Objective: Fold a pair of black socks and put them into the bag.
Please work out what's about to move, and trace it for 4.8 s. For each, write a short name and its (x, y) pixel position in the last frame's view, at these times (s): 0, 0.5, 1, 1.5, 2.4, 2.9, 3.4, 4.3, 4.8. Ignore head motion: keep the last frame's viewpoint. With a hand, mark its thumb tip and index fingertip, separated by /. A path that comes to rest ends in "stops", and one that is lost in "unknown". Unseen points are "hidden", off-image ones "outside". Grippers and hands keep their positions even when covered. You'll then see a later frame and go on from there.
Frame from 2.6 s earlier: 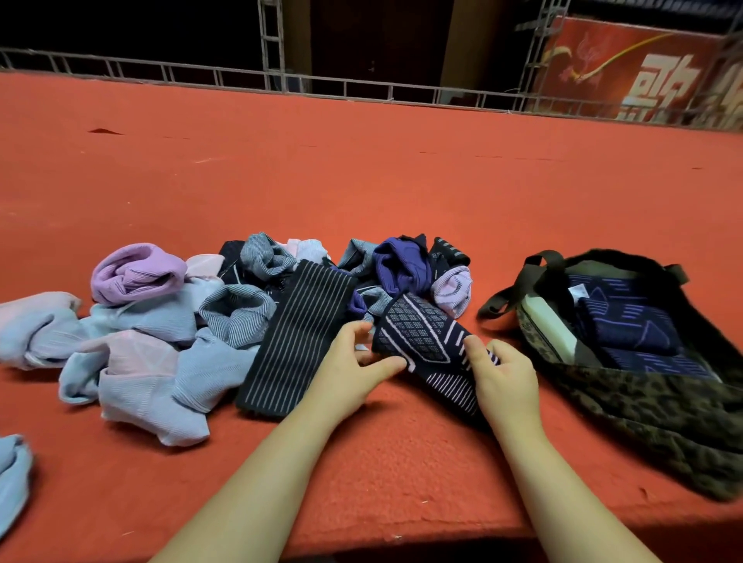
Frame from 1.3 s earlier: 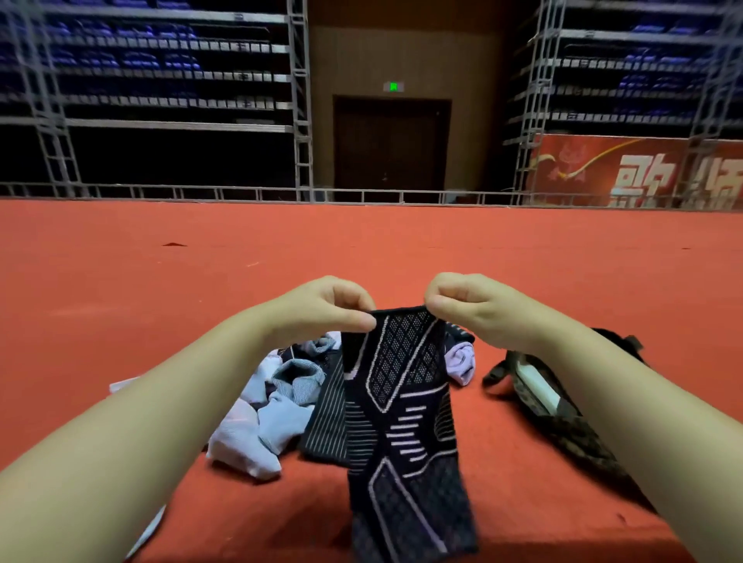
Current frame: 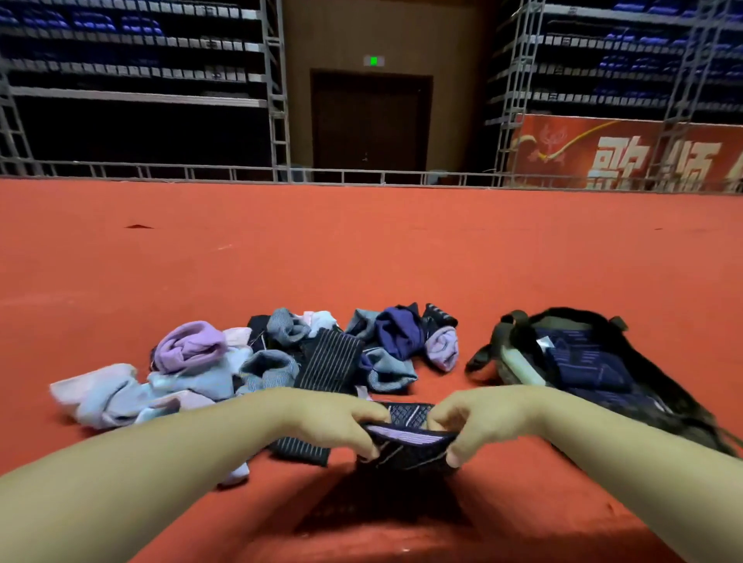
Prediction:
black sock with pale pink pattern: hidden (408, 456) (410, 456) (402, 450) (406, 472) (464, 421) (603, 368) (635, 395) (635, 395)

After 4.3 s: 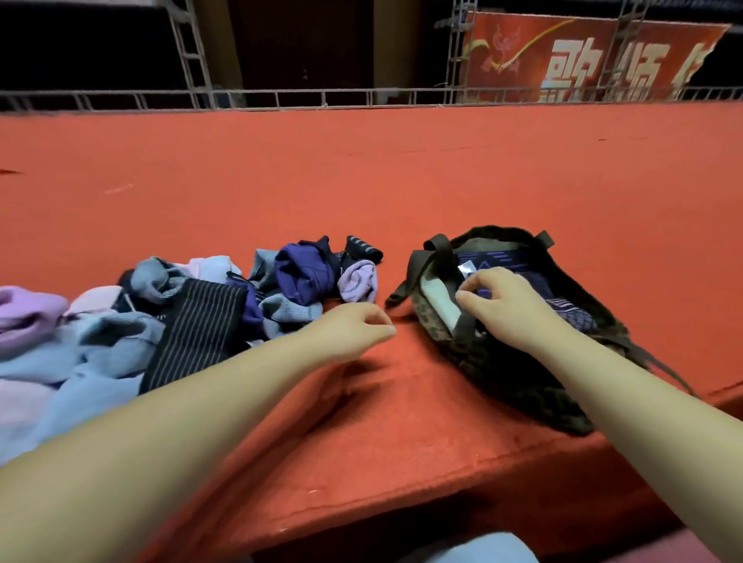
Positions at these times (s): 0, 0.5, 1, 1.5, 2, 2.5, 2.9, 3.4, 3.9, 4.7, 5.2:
black pinstriped sock: (194, 337) (194, 337) (182, 353) (221, 228) (242, 451) (262, 423) (251, 424) (245, 434) (257, 423) (460, 301) (484, 259)
left hand: (393, 329)/(394, 333) (138, 325)/(144, 328) (183, 291)/(187, 293) (195, 205)/(182, 203) (218, 453)/(201, 456) (227, 432)/(245, 408) (225, 449)/(249, 408) (226, 435)/(218, 440) (237, 424)/(222, 421) (445, 297)/(441, 292) (480, 251)/(472, 234)
right hand: (458, 294)/(456, 303) (234, 330)/(242, 321) (194, 281)/(195, 290) (205, 181)/(211, 183) (257, 466)/(262, 453) (263, 395)/(278, 385) (251, 473)/(259, 436) (243, 437)/(249, 427) (249, 417)/(275, 415) (466, 278)/(484, 280) (494, 242)/(506, 244)

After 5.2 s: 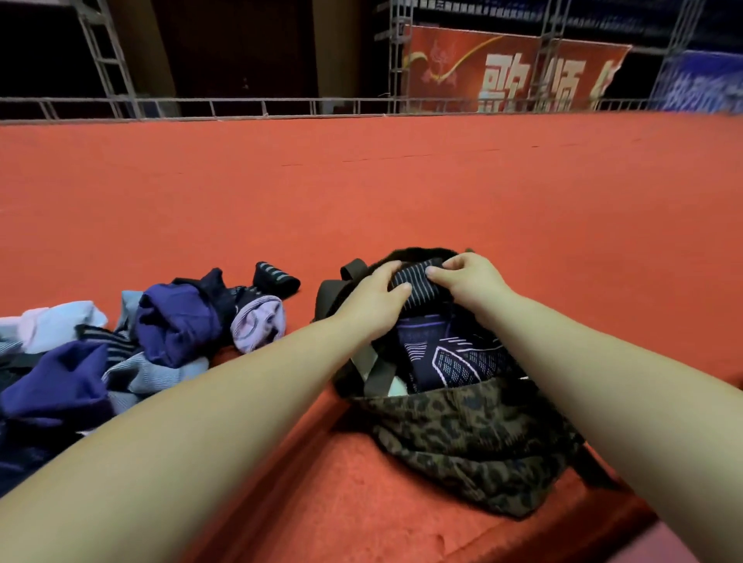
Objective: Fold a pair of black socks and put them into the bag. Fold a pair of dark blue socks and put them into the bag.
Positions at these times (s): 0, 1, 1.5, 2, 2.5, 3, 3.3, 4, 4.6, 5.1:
black pinstriped sock: (418, 284) (438, 295) (447, 301) stops
dark blue sock with purple pattern: (52, 400) (52, 400) (52, 400) (58, 402) (39, 405) (57, 440) (62, 450) (114, 419) (98, 448) (109, 434)
left hand: (408, 280)/(400, 258) (354, 295)/(357, 295) (59, 419)/(63, 430) outside/(6, 431) outside/(24, 392) (25, 414)/(13, 403) (23, 420)/outside outside (37, 405)/(48, 402) outside/(23, 377)
right hand: (425, 267)/(439, 268) (388, 283)/(412, 284) (130, 405)/(159, 399) (55, 397)/(74, 382) outside/(19, 378) (73, 350)/(85, 359) (27, 381)/(19, 435) (77, 348)/(126, 375) (12, 383)/(71, 393) (69, 367)/(133, 380)

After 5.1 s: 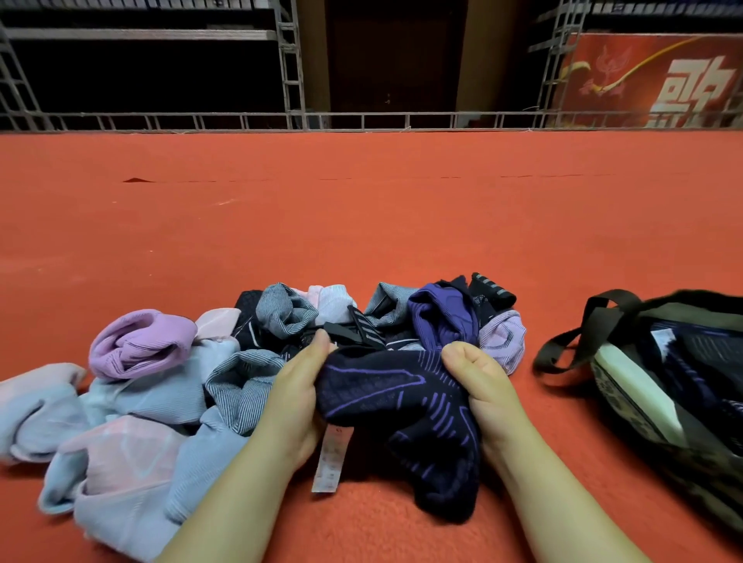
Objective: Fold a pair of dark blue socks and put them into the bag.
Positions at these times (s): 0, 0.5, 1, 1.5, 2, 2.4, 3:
dark blue sock with purple pattern: (412, 416) (409, 430) (430, 422) (426, 411) (397, 431) (407, 443) (437, 535)
left hand: (337, 333)/(360, 349) (320, 332)/(355, 348) (323, 331)/(329, 345) (384, 376)/(375, 382) (302, 322)/(316, 326) (313, 350)/(310, 336) outside
right hand: (439, 355)/(446, 374) (447, 409)/(419, 393) (465, 362)/(419, 340) (464, 341)/(413, 330) (427, 395)/(389, 375) (440, 388)/(415, 374) (481, 472)/(450, 459)

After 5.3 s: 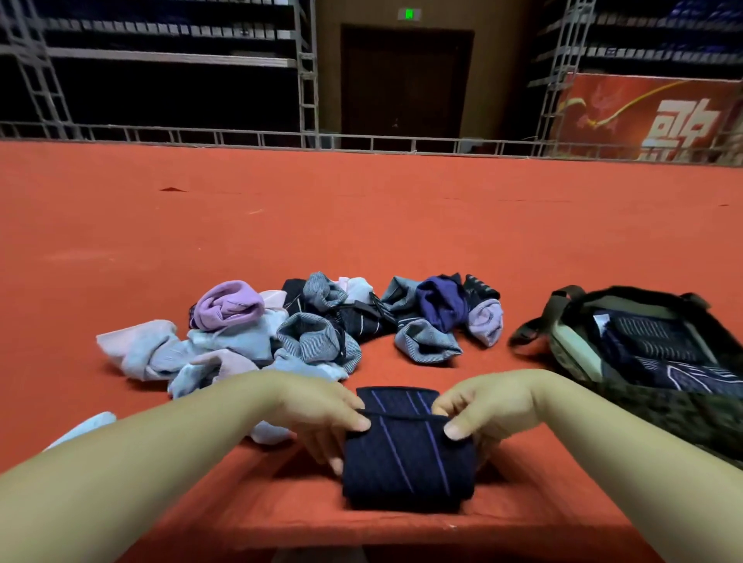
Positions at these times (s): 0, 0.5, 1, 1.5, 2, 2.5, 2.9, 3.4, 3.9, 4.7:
dark blue sock with purple pattern: (407, 450) (406, 436) (405, 431) (411, 443) (410, 442) (460, 392) (593, 348) (631, 313) (613, 317) (644, 317)
left hand: (369, 432)/(367, 439) (388, 412)/(398, 397) (388, 462)/(398, 422) (391, 430)/(382, 432) (390, 422)/(367, 421) (443, 362)/(446, 369) (577, 323)/(574, 324) (611, 301)/(611, 295) (612, 303)/(595, 278) (493, 349)/(501, 352)
right hand: (437, 423)/(442, 423) (420, 398)/(434, 391) (421, 466)/(424, 444) (424, 416)/(435, 425) (417, 413)/(446, 429) (475, 379)/(496, 377) (648, 338)/(678, 323) (674, 303)/(694, 306) (654, 311)/(649, 314) (547, 320)/(544, 327)

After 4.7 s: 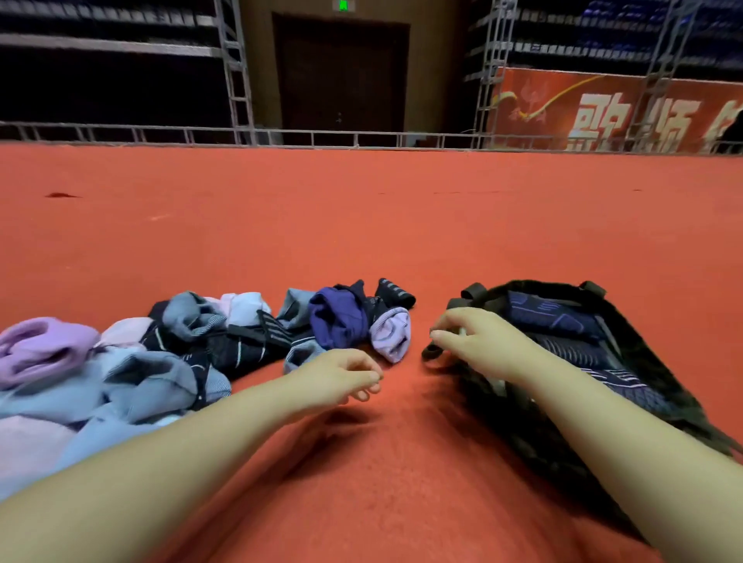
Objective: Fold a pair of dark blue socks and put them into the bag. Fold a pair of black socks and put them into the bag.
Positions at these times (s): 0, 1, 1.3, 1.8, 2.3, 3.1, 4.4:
black sock with white pattern and grey lining: (303, 354) (295, 401) (290, 411) (269, 410) (278, 396) (294, 387) (296, 426)
left hand: (376, 376)/(382, 379) (274, 338)/(291, 366) (288, 382)/(302, 376) (249, 356)/(255, 367) (206, 321)/(228, 348) (280, 371)/(276, 349) (261, 352)/(263, 350)
right hand: (433, 335)/(432, 343) (280, 348)/(280, 390) (308, 341)/(303, 346) (280, 354)/(277, 386) (279, 396)/(277, 389) (281, 363)/(271, 364) (279, 361)/(284, 367)

